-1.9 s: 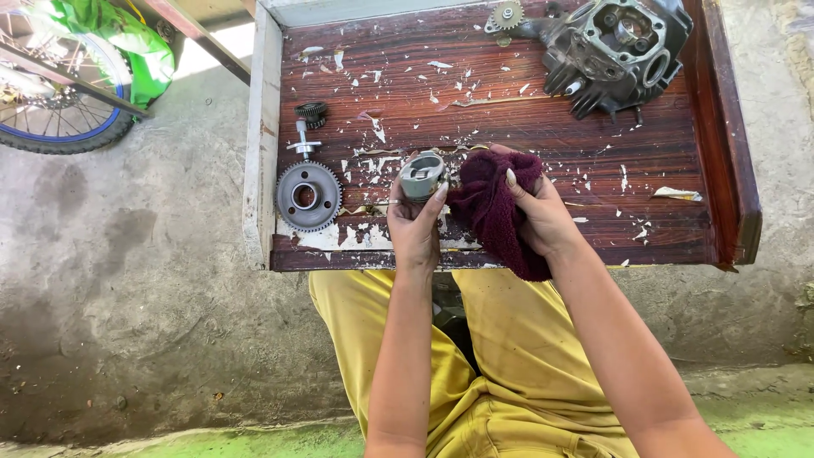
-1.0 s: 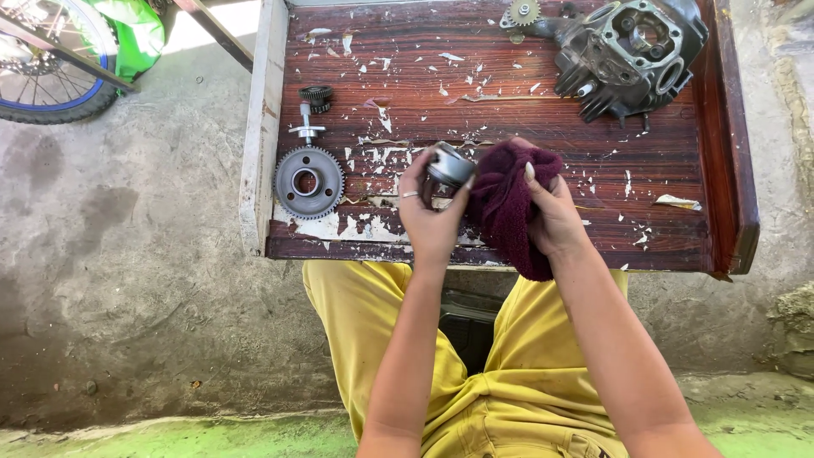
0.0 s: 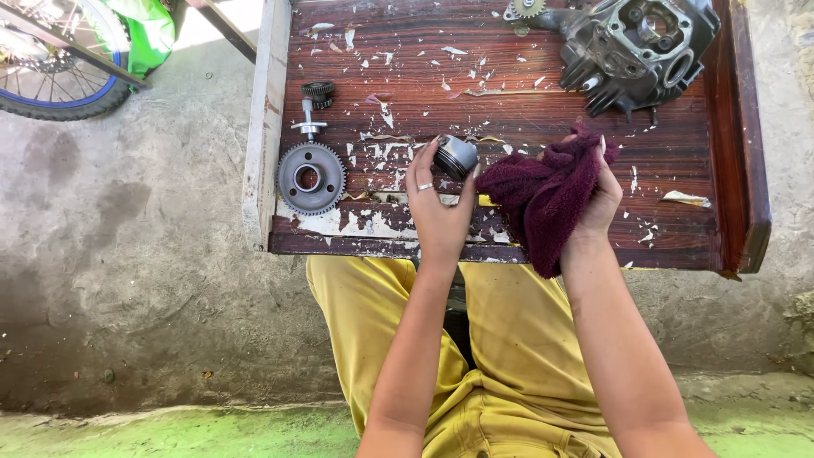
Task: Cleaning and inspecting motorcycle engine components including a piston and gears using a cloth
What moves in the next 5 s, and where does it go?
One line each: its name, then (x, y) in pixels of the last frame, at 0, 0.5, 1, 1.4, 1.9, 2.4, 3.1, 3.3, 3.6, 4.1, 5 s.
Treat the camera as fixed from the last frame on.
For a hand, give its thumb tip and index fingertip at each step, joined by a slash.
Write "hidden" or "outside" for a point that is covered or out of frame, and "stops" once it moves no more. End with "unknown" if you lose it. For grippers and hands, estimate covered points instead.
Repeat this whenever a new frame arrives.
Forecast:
silver metal piston: (455, 156) (454, 164) (474, 170) (479, 168) (489, 168) (501, 166) (496, 168) stops
maroon cloth: (547, 197) (541, 197) (521, 192) (504, 202) (512, 204) (521, 208) (514, 214) stops
left hand: (475, 172)/(437, 140) (450, 172)/(434, 149) (490, 193)/(457, 158) (451, 173)/(465, 156) (464, 175)/(476, 158) (480, 186)/(476, 157) (468, 188)/(471, 161) (467, 185)/(470, 162) (467, 186)/(471, 160) (465, 184)/(470, 161) (459, 182)/(466, 164)
right hand: (596, 151)/(588, 146) (584, 148)/(573, 139) (540, 149)/(529, 135) (466, 198)/(494, 145) (495, 171)/(498, 182) (511, 158)/(509, 192) (490, 183)/(501, 155) (509, 170)/(505, 190) (486, 189)/(501, 151) stops

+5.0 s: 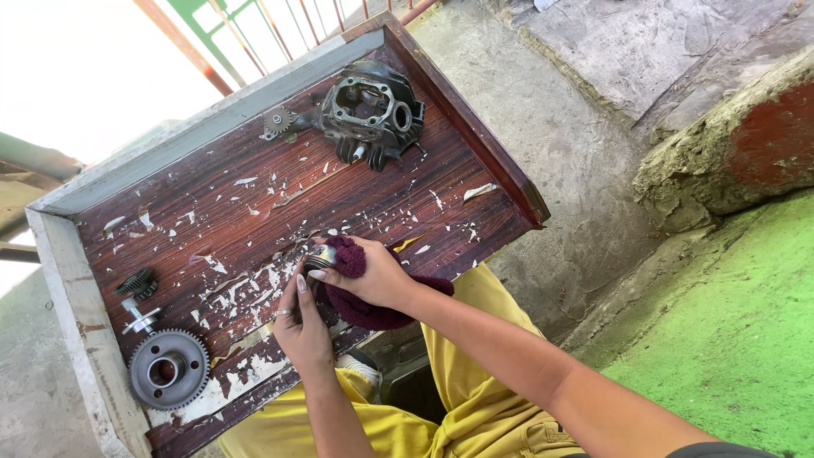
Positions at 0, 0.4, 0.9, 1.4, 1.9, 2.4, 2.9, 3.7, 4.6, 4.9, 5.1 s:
left hand: (300, 284)/(299, 266) (299, 283)/(299, 265) (301, 284)/(302, 266) (313, 281)/(305, 263) (309, 279)/(304, 261) (310, 281)/(310, 264) (323, 280)/(311, 261) (349, 288)/(305, 258) (345, 283)/(306, 256) (351, 286)/(309, 255) (353, 284)/(301, 253)
right hand: (318, 278)/(318, 247) (320, 269)/(325, 259) (327, 251)/(344, 273) (312, 282)/(316, 240) (330, 241)/(320, 236) (344, 232)/(329, 232) (328, 244)/(321, 233) (320, 288)/(318, 240) (349, 242)/(319, 242) (323, 268)/(316, 239) (340, 238)/(317, 244)

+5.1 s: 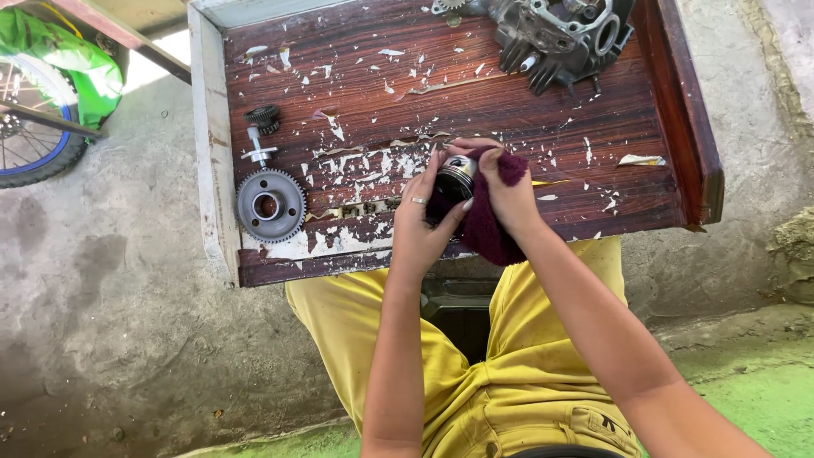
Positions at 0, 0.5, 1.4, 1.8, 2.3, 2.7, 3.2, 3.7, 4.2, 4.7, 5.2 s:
silver metal piston: (455, 177) (458, 175) (383, 194) (405, 218) (465, 203) (445, 191) (450, 221) (466, 234) (488, 253) (444, 241) (453, 210)
maroon cloth: (490, 211) (494, 210) (462, 203) (487, 201) (497, 190) (484, 195) (498, 202) (484, 201) (479, 188) (477, 191) (468, 191)
left hand: (472, 204)/(435, 150) (475, 203)/(438, 152) (401, 184)/(374, 154) (382, 211)/(384, 158) (448, 198)/(437, 167) (459, 185)/(441, 131) (448, 194)/(442, 142) (455, 207)/(455, 157) (508, 268)/(477, 209) (460, 269)/(417, 210) (469, 240)/(428, 191)
right hand: (492, 149)/(454, 146) (487, 139)/(464, 144) (391, 183)/(383, 160) (538, 162)/(501, 155) (530, 143)/(495, 163) (487, 181)/(475, 167) (471, 184)/(461, 214) (519, 181)/(478, 187) (545, 171)/(503, 158) (544, 165)/(490, 151) (511, 165)/(459, 164)

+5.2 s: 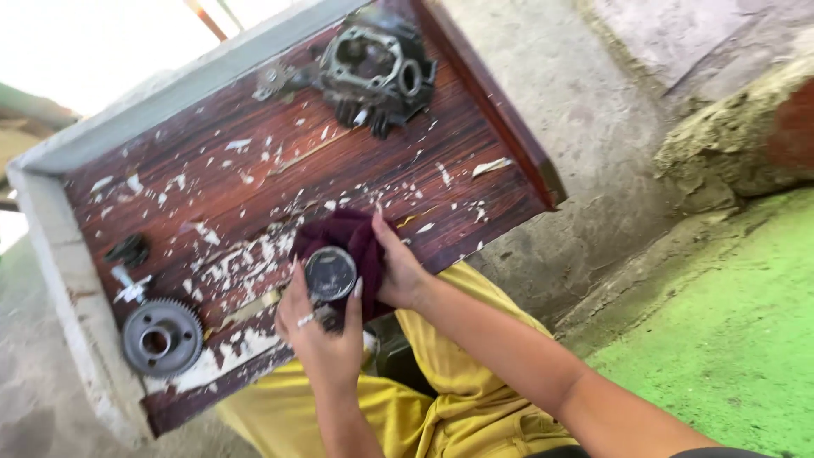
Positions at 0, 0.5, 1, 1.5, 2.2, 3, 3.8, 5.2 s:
silver metal piston: (331, 274) (317, 273) (318, 270) (347, 273) (316, 292) (297, 309) (300, 298) (351, 70)
maroon cloth: (346, 248) (350, 248) (350, 253) (351, 243) (358, 263) (359, 233) (359, 235) (374, 265)
left hand: (358, 295)/(299, 266) (344, 286)/(287, 268) (348, 285)/(290, 264) (368, 296)/(318, 266) (330, 316)/(293, 282) (312, 331)/(278, 304) (314, 316)/(281, 298) (372, 79)/(327, 43)
right hand: (375, 212)/(330, 226) (360, 225)/(330, 239) (350, 234)/(331, 238) (364, 223)/(341, 242) (349, 216)/(333, 238) (322, 174)/(307, 183) (327, 174)/(318, 193) (325, 191)/(324, 196)

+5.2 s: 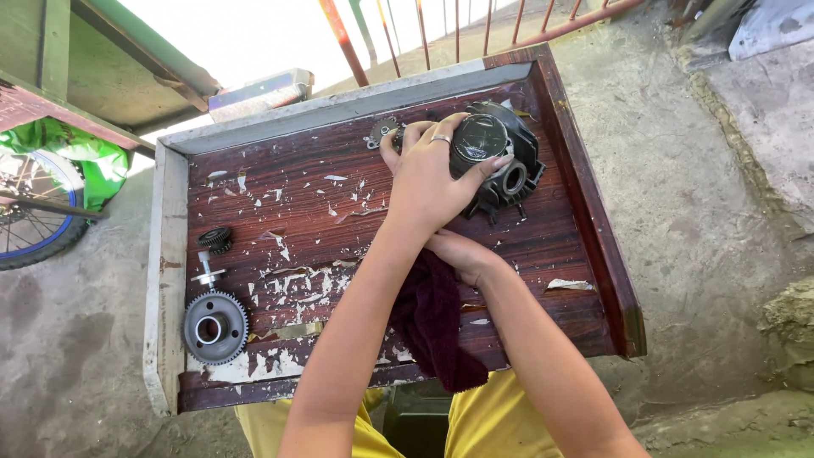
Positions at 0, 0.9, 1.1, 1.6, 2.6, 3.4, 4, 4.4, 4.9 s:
maroon cloth: (432, 316) (439, 293) (434, 291) (441, 292) (451, 334) (445, 332) (457, 318) (460, 327) (455, 313)
large steel gear: (214, 327) (214, 327) (215, 334) (225, 338) (360, 325) (360, 313) (364, 305) (373, 310) (362, 300)
left hand: (500, 159)/(466, 113) (270, 329)/(214, 308) (245, 353)/(180, 345) (230, 346)/(173, 345) (381, 346)/(317, 299) (388, 352)/(322, 292) (390, 339)/(337, 290) (399, 350)/(339, 291) (395, 344)/(337, 294)
right hand: (410, 232)/(406, 233) (420, 223)/(420, 230) (424, 219)/(418, 230) (437, 210)/(421, 222) (436, 358)/(427, 340) (392, 370)/(366, 317) (377, 332)/(363, 287) (385, 367)/(382, 316) (359, 317)/(358, 273)

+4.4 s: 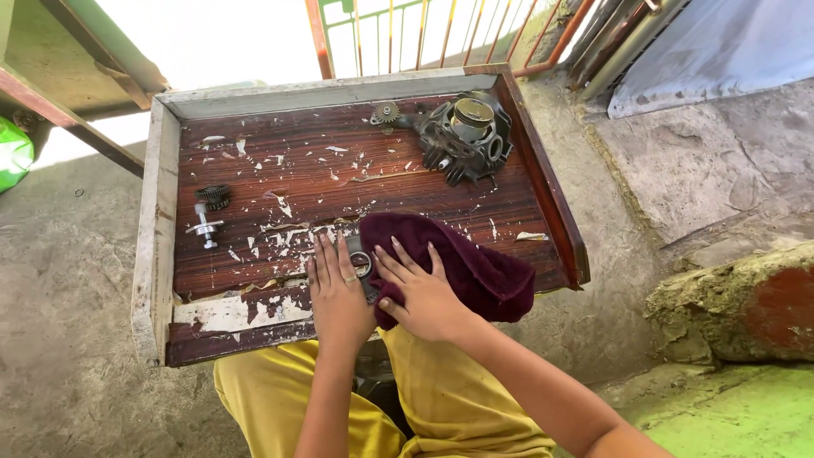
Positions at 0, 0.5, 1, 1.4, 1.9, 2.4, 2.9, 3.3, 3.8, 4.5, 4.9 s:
maroon cloth: (445, 265) (439, 256) (436, 259) (436, 262) (436, 258) (435, 258) (435, 256) (475, 256) (478, 253) (467, 254) (436, 276)
large steel gear: (360, 265) (352, 253) (355, 262) (355, 261) (351, 250) (353, 257) (352, 256) (362, 259) stops
left hand: (382, 300)/(336, 238) (381, 292)/(336, 240) (367, 295)/(331, 237) (366, 306)/(336, 235) (376, 290)/(338, 237) (370, 292)/(336, 239) (373, 291)/(332, 234) (303, 258)/(272, 236) (241, 282)/(256, 251) (239, 285)/(255, 249) (224, 290)/(255, 246)
right hand: (381, 299)/(375, 260) (357, 259)/(353, 226) (378, 298)/(371, 258) (373, 307)/(373, 265) (354, 263)/(357, 227) (364, 272)/(361, 233) (375, 289)/(365, 249) (504, 242)/(483, 248) (511, 246)/(494, 251) (503, 239)/(465, 237) (478, 246)/(422, 240)

